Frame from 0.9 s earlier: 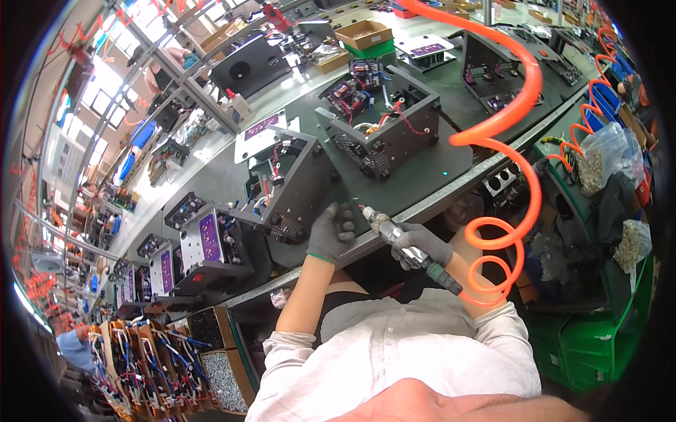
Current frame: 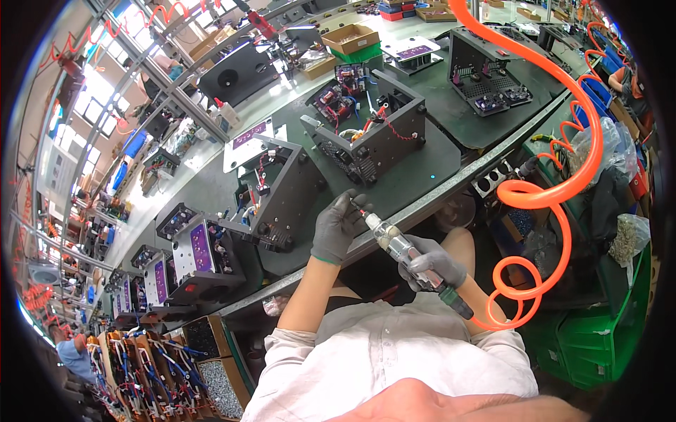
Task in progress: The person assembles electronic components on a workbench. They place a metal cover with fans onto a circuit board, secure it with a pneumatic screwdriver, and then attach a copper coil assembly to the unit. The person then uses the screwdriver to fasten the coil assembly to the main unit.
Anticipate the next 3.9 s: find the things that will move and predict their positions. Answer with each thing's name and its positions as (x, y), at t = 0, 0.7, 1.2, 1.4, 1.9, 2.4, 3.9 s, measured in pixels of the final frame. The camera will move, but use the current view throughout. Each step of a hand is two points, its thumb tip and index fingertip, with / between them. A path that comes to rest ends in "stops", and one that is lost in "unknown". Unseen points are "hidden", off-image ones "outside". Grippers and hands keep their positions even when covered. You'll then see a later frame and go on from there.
silver pneumatic screwdriver: (412, 260) (425, 222) (424, 216) (425, 213) (506, 241) (498, 199) hidden
black metal chassis with fans and wiring: (277, 192) (277, 192) (277, 192) (277, 192) (277, 192) (277, 192) (256, 205)
left hand: (342, 197)/(353, 191) (350, 127)/(345, 121) (353, 126)/(349, 132) (350, 122)/(348, 123) (383, 127)/(378, 112) (345, 113)/(339, 127) (260, 229)/(260, 237)
right hand: (415, 269)/(394, 252) (425, 228)/(407, 204) (419, 215)/(403, 200) (421, 212)/(406, 200) (512, 232)/(492, 232) (496, 202)/(489, 204) (340, 187)/(342, 176)

